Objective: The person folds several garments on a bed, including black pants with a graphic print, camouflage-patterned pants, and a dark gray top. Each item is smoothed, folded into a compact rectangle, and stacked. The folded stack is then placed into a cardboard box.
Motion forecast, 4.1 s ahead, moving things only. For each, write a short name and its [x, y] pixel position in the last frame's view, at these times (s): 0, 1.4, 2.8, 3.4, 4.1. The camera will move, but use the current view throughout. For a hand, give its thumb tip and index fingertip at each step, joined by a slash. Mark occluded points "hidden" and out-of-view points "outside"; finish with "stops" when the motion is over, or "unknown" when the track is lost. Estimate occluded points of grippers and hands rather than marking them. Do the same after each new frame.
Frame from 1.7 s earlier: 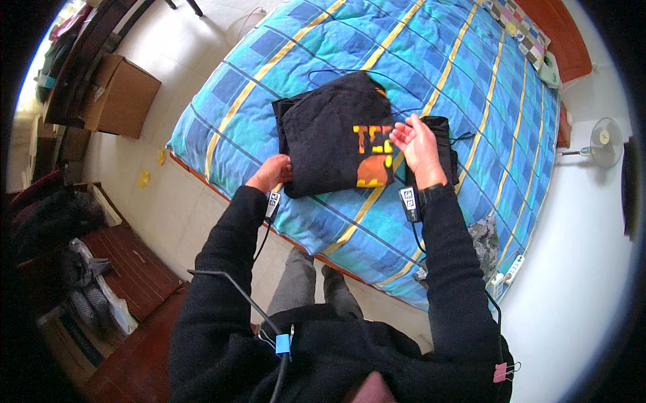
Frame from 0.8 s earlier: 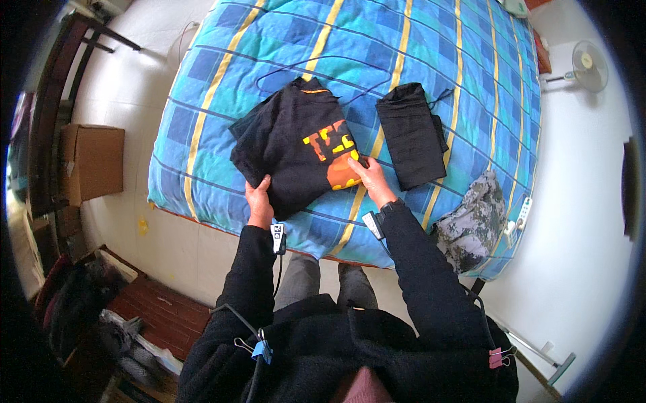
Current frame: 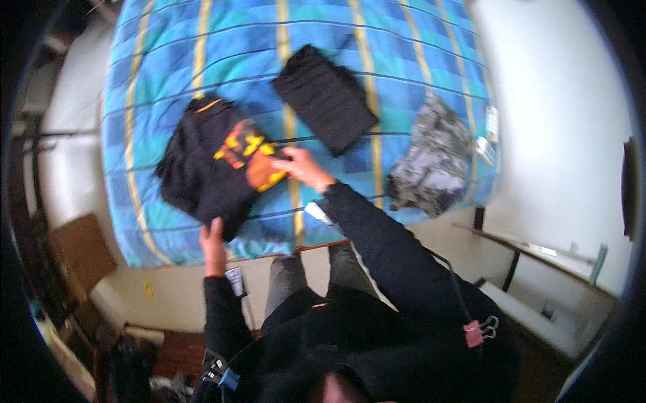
camouflage pants: [431, 159] [467, 162] [499, 158] [450, 157] [448, 163]
left hand: [218, 220]/[219, 215] [392, 173]/[375, 154] [444, 164]/[456, 157] [392, 200]/[380, 192] [398, 216]/[389, 213]
right hand: [273, 164]/[278, 164] [443, 176]/[439, 176] [483, 175]/[479, 163] [448, 192]/[460, 187] [446, 191]/[457, 186]

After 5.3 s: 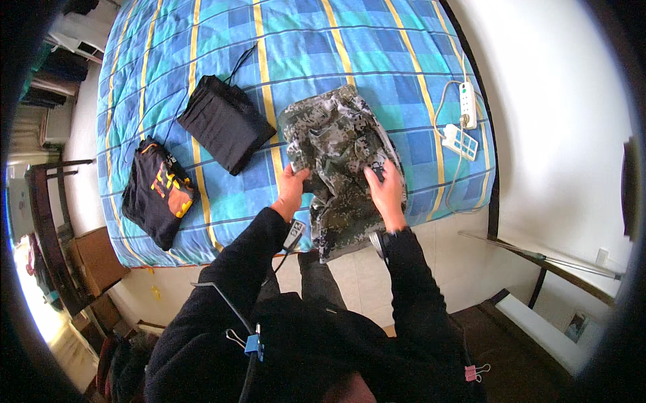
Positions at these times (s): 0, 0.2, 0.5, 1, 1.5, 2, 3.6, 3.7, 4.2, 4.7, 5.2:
camouflage pants: [341, 166] [347, 164] [346, 167] [350, 169] [355, 251] [334, 352] outside outside [480, 390] [512, 363] [502, 401]
left hand: [309, 170]/[307, 159] [314, 176]/[312, 170] [298, 144]/[298, 139] [324, 175]/[320, 159] [322, 238]/[326, 220] [305, 353]/[320, 367] [354, 298]/[366, 298] [355, 297]/[366, 298] [407, 223]/[400, 208] [575, 83]/[572, 66] [579, 63]/[585, 66]
right hand: [369, 171]/[385, 161] [321, 161]/[341, 136] [377, 199]/[376, 200] [367, 186]/[367, 178] [412, 258]/[423, 243] [388, 294]/[390, 276] unknown

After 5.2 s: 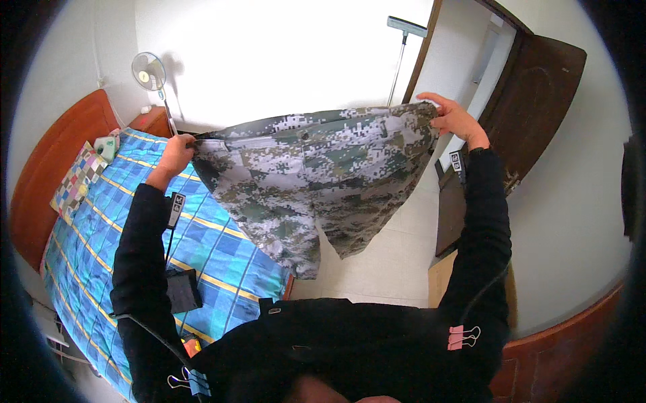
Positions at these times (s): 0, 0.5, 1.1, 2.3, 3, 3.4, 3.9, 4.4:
camouflage pants: [313, 176] [299, 190] [302, 199] [317, 211] [321, 208] [322, 206] [312, 212] [323, 185]
left hand: [190, 150]/[195, 143] [179, 150]/[182, 145] [184, 169]/[181, 164] [184, 180]/[187, 169] [202, 191]/[199, 188] [201, 189]/[196, 185] [150, 161]/[146, 158] [147, 157]/[139, 145]
right hand: [434, 124]/[418, 100] [440, 126]/[440, 121] [423, 115]/[428, 110] [446, 121]/[450, 116] [442, 122]/[449, 121] [447, 127]/[452, 126] [459, 90]/[466, 86] [445, 94]/[446, 92]

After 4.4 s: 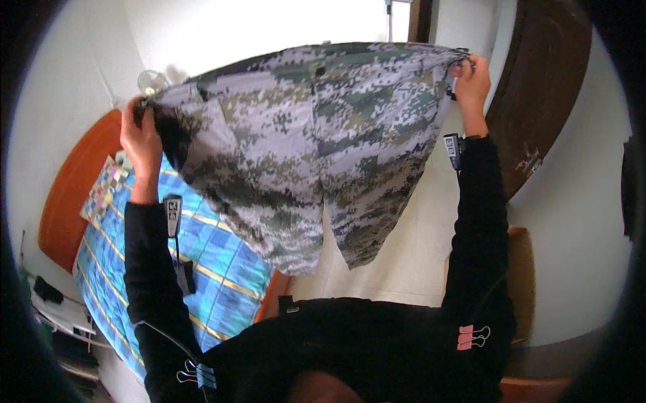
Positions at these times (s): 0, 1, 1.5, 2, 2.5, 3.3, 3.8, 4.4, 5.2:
camouflage pants: [318, 146] [321, 129] [318, 151] [405, 146] [361, 86] [352, 102] [342, 121] [347, 114] [362, 126]
left hand: [147, 108]/[142, 97] [168, 140]/[169, 130] [177, 176]/[181, 168] [298, 140]/[305, 141] [339, 39]/[342, 32] [333, 28]/[337, 23] [331, 33]/[335, 28] [288, 48]/[289, 46] [371, 49]/[373, 43]
right hand: [464, 60]/[465, 58] [460, 63]/[460, 56] [453, 102]/[450, 99] [432, 104]/[431, 102] [368, 30]/[363, 28] [395, 76]/[389, 56] [399, 116]/[404, 112] [401, 49]/[409, 44] [375, 53]/[367, 42]

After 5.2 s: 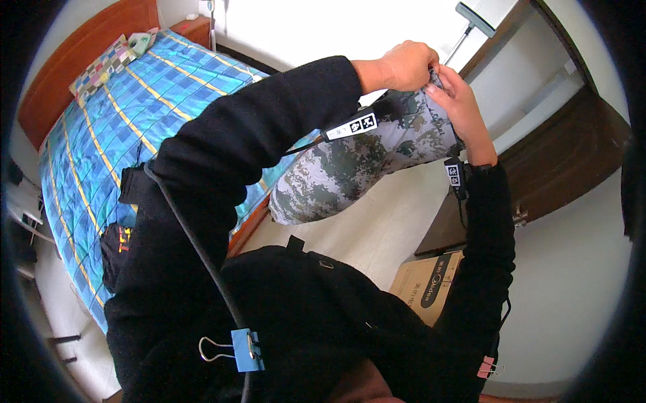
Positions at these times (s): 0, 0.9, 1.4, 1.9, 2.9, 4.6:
camouflage pants: [368, 156] [389, 134] [390, 153] [383, 157] [364, 167] [259, 89]
left hand: [428, 79]/[434, 72] [352, 151]/[354, 135] [316, 205]/[319, 189] [325, 213]/[334, 171] [286, 207]/[287, 201] [144, 157]/[140, 140]
right hand: [428, 88]/[428, 68] [478, 39]/[474, 30] unknown

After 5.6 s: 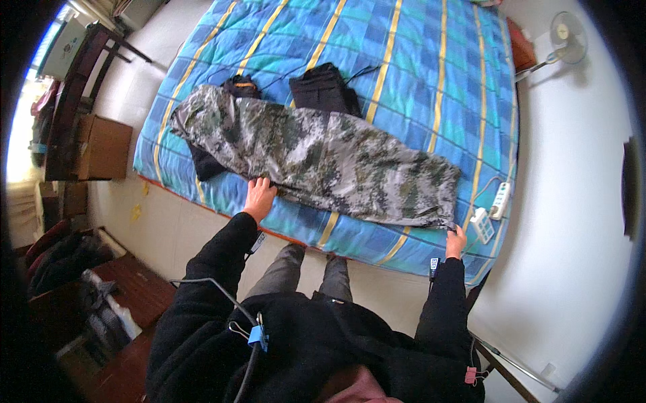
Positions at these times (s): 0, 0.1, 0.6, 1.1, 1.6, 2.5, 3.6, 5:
camouflage pants: [318, 159] [316, 161] [332, 166] [320, 162] [305, 158] [265, 138] [258, 138] [291, 152]
left hand: [272, 193]/[271, 193] [267, 197]/[268, 195] [265, 180]/[263, 185] [266, 183]/[262, 184] [220, 159]/[212, 156] [181, 152]/[179, 150] [179, 133]/[182, 132] [172, 144]/[177, 143]
right hand: [451, 230]/[454, 223] [441, 236]/[443, 229] [438, 223]/[439, 223] [440, 235]/[442, 238] [450, 239]/[459, 234] [262, 166]/[261, 163] [282, 183]/[281, 177] [282, 196]/[287, 179]

